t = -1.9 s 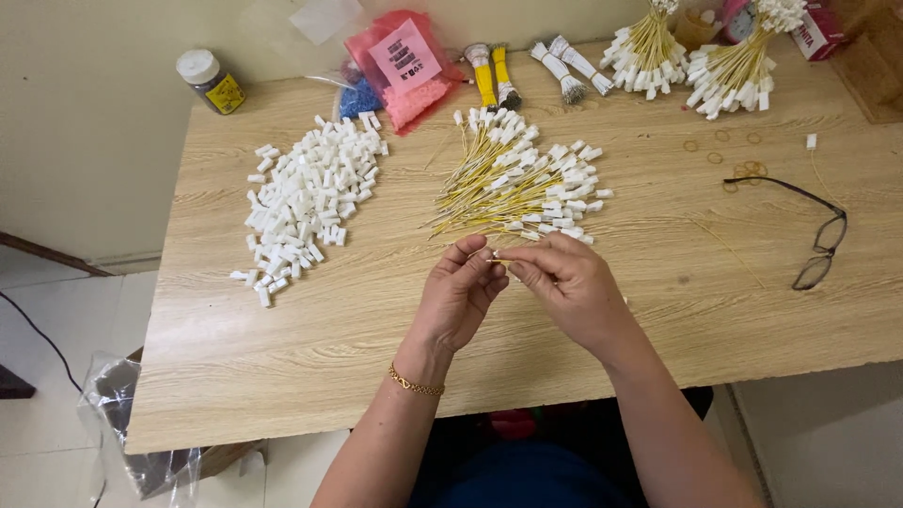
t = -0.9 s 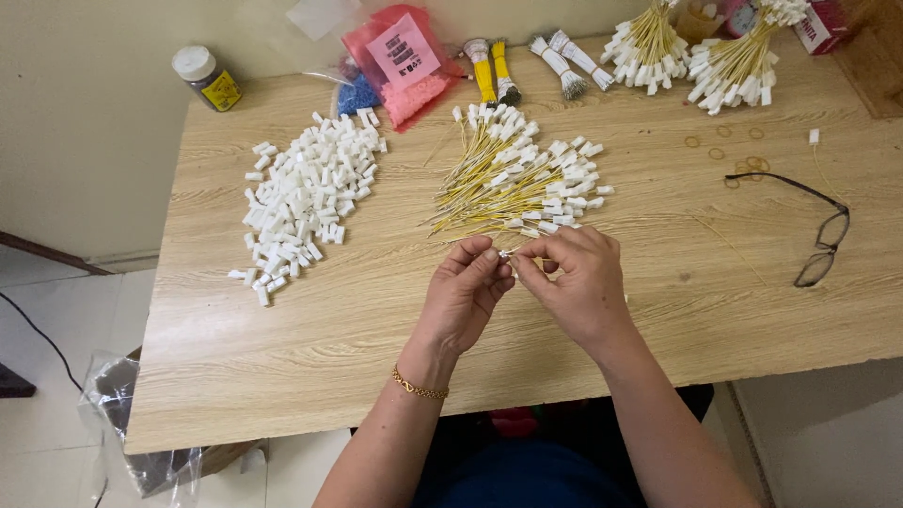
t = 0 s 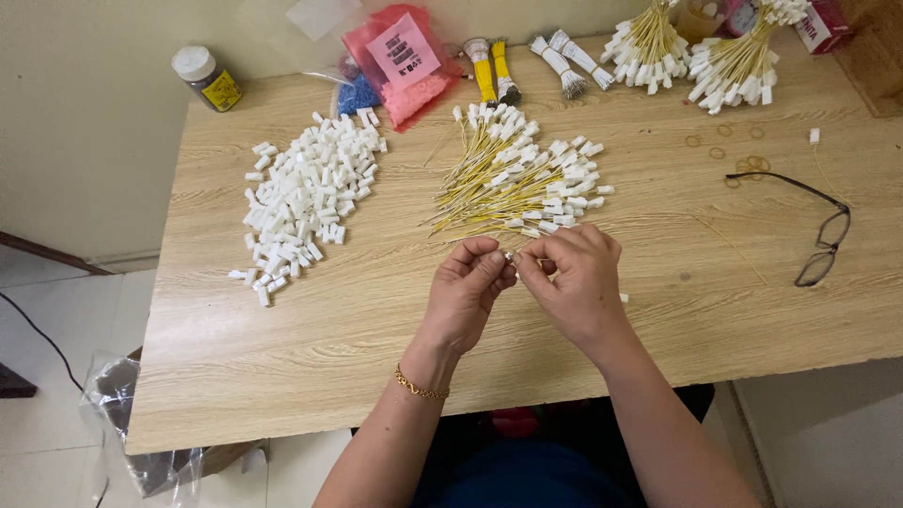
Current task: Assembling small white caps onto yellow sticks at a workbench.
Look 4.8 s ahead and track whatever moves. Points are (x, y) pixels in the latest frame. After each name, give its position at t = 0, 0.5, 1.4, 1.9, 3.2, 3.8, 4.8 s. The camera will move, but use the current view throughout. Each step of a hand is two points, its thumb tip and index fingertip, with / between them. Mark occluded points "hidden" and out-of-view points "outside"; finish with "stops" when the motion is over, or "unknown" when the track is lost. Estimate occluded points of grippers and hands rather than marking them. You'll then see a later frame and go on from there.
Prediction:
yellow wire stick with white cap: (540, 262) (574, 285) (581, 287) stops
yellow wire stick with white cap: hidden (536, 242) (536, 245) (542, 259) (556, 283) (527, 263) (536, 263)
left hand: (498, 257)/(494, 246) (492, 261)/(488, 253) (498, 261)/(501, 246) (531, 264)/(535, 260) (474, 293)/(470, 289) (512, 264)/(512, 255) (494, 252)/(500, 241)
right hand: (520, 259)/(527, 272) (532, 275)/(541, 277) (573, 253)/(581, 245) (579, 260)/(572, 250) (528, 279)/(528, 278) (517, 267)/(520, 261) (523, 262)/(524, 270)

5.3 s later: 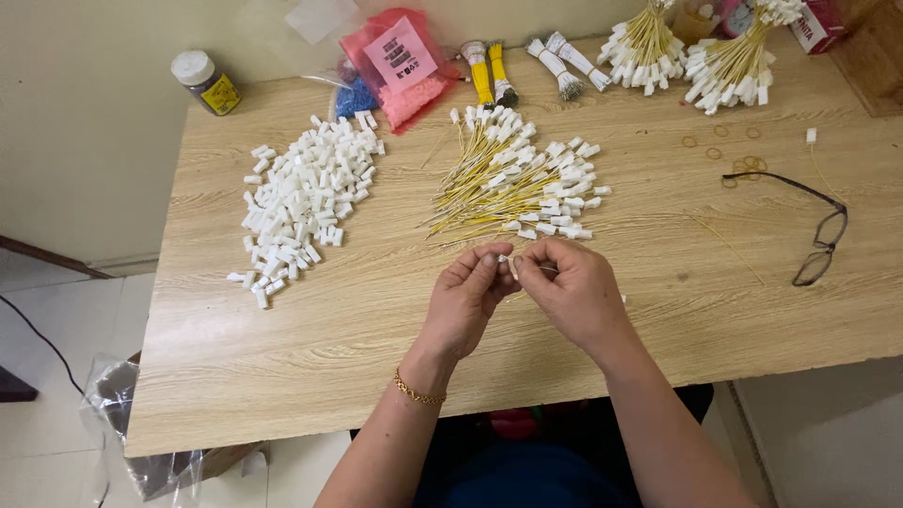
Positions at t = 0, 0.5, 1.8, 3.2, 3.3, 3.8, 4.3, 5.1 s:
yellow wire stick with white cap: (539, 267) (538, 268) (524, 256) (545, 269) (549, 269) (572, 277) (581, 272) (581, 272)
yellow wire stick with white cap: hidden hidden (483, 234) (483, 234) (483, 234) (483, 234) (484, 234) (484, 252)
left hand: (492, 256)/(507, 248) (494, 259)/(513, 255) (481, 249)/(496, 244) (493, 256)/(504, 250) (495, 257)/(506, 250) (478, 267)/(480, 259) (466, 279)/(464, 276) (507, 253)/(502, 230)
right hand: (519, 263)/(522, 274) (518, 269)/(524, 276) (526, 255)/(518, 257) (514, 259)/(522, 266) (512, 261)/(520, 267) (529, 277)/(536, 275) (529, 243)/(527, 229) (519, 258)/(516, 239)

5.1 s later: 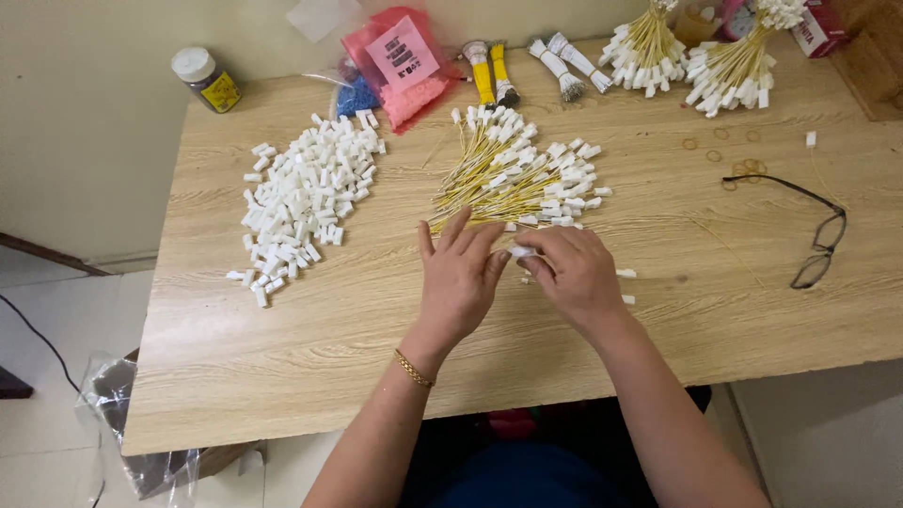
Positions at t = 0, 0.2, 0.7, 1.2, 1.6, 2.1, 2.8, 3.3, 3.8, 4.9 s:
yellow wire stick with white cap: (488, 251) (503, 253) (493, 260) (485, 261) (550, 267) (549, 267) (550, 245) (530, 257) stops
left hand: (509, 253)/(504, 230) (505, 254)/(510, 261) (490, 262)/(492, 271) (483, 262)/(481, 269) (459, 306)/(457, 293) (473, 271)/(470, 267) (485, 244)/(487, 233) (477, 241)/(482, 228) (482, 246)/(488, 230) (482, 248)/(490, 233)
right hand: (521, 258)/(519, 239) (536, 251)/(529, 237) (518, 256)/(511, 246) (490, 264)/(491, 267) (508, 251)/(511, 261) (505, 253)/(505, 259) (530, 234)/(528, 238) (508, 252)/(511, 250) (507, 248)/(514, 260) (510, 255)/(516, 262)

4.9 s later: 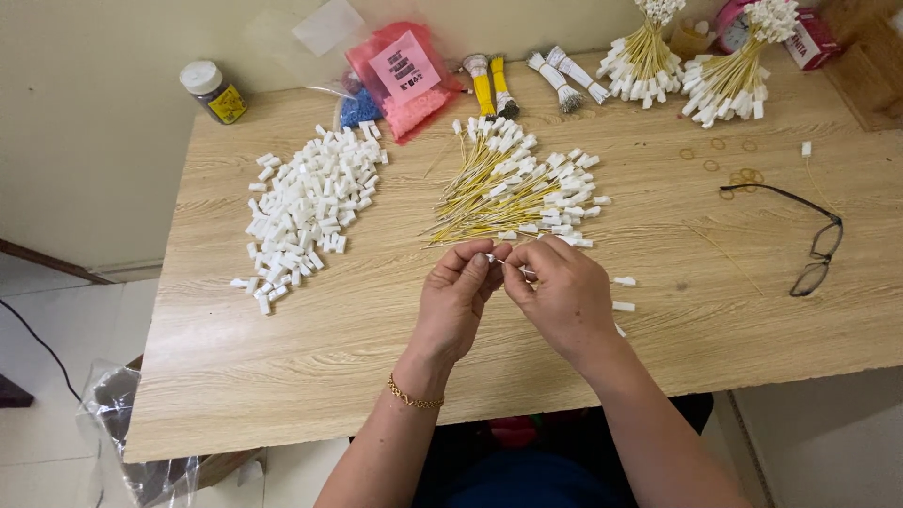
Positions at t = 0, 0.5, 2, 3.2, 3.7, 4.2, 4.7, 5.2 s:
yellow wire stick with white cap: (529, 272) (527, 272) (514, 261) (504, 249) (514, 254) (587, 270) stops
yellow wire stick with white cap: (467, 237) (467, 237) (467, 237) (467, 237) (467, 237) (467, 237) (470, 238) (502, 227)
left hand: (482, 257)/(490, 243) (484, 258)/(491, 248) (473, 248)/(481, 243) (477, 240)/(484, 236) (481, 244)/(487, 238) (475, 249)/(476, 238) (491, 240)/(483, 241) (522, 234)/(515, 226)
right hand: (509, 265)/(516, 271) (510, 264)/(514, 270) (498, 255)/(501, 263) (488, 235)/(492, 243) (496, 250)/(498, 246) (553, 267)/(554, 264) (560, 275)/(559, 268) (538, 227)/(533, 219)

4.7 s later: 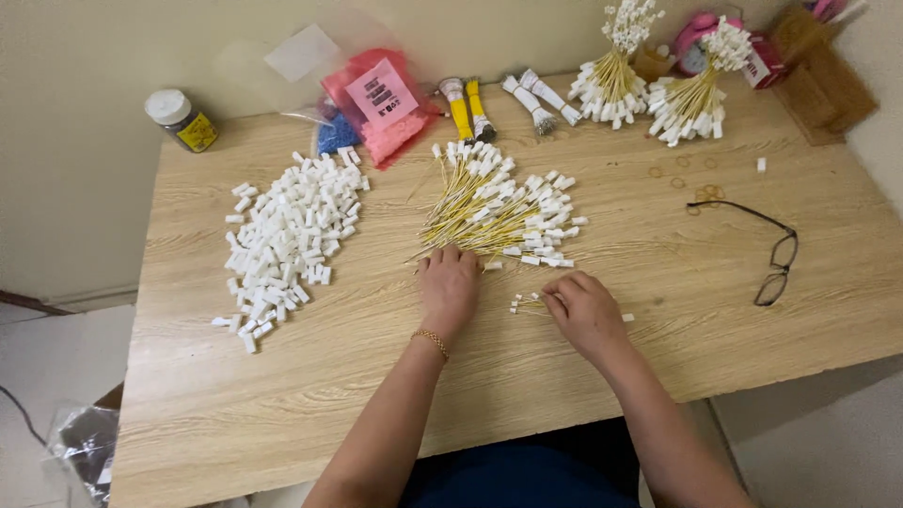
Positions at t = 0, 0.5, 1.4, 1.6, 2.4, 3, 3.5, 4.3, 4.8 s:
yellow wire stick with white cap: (457, 264) (493, 262) (497, 255) (488, 260) (507, 260) (518, 294) (523, 287) (531, 293) (529, 293)
left hand: (478, 265)/(470, 267) (512, 269)/(505, 261) (470, 266)/(470, 265) (481, 263)/(481, 262) (487, 263)/(494, 263) (457, 320)/(443, 295) (455, 292)/(446, 290) (481, 273)/(494, 271) (479, 277)/(491, 274)
right hand: (547, 300)/(546, 293) (528, 263)/(522, 253) (555, 253)/(552, 239) (497, 265)/(486, 263) (509, 256)/(510, 254) (493, 297)/(491, 291) (503, 287)/(501, 284) (517, 287)/(519, 297) (515, 290)/(515, 303)

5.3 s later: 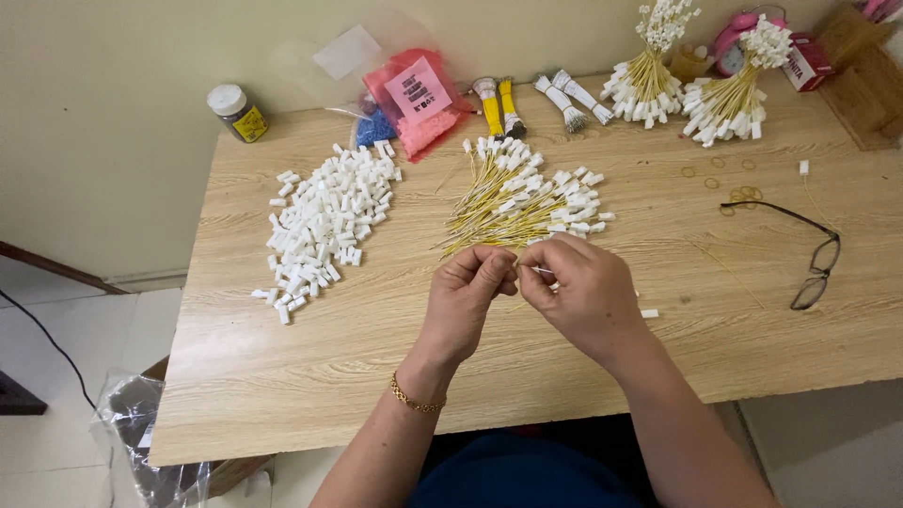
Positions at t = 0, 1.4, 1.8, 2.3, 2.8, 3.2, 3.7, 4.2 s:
yellow wire stick with white cap: (542, 270) (537, 260) (515, 251) (521, 250) (523, 252) (534, 258) (538, 257) (537, 274)
left hand: (503, 253)/(512, 253) (500, 249)/(506, 247) (487, 244)/(494, 244) (493, 245)/(500, 244) (490, 244)/(497, 242) (491, 247)/(498, 244) (495, 248)/(502, 244) (504, 266)/(504, 264)
right hand: (521, 263)/(522, 270) (514, 256)/(515, 258) (526, 248)/(519, 252) (522, 248)/(517, 243) (515, 256)/(515, 251) (516, 255)/(519, 259) (522, 254)/(528, 259) (522, 273)/(520, 277)

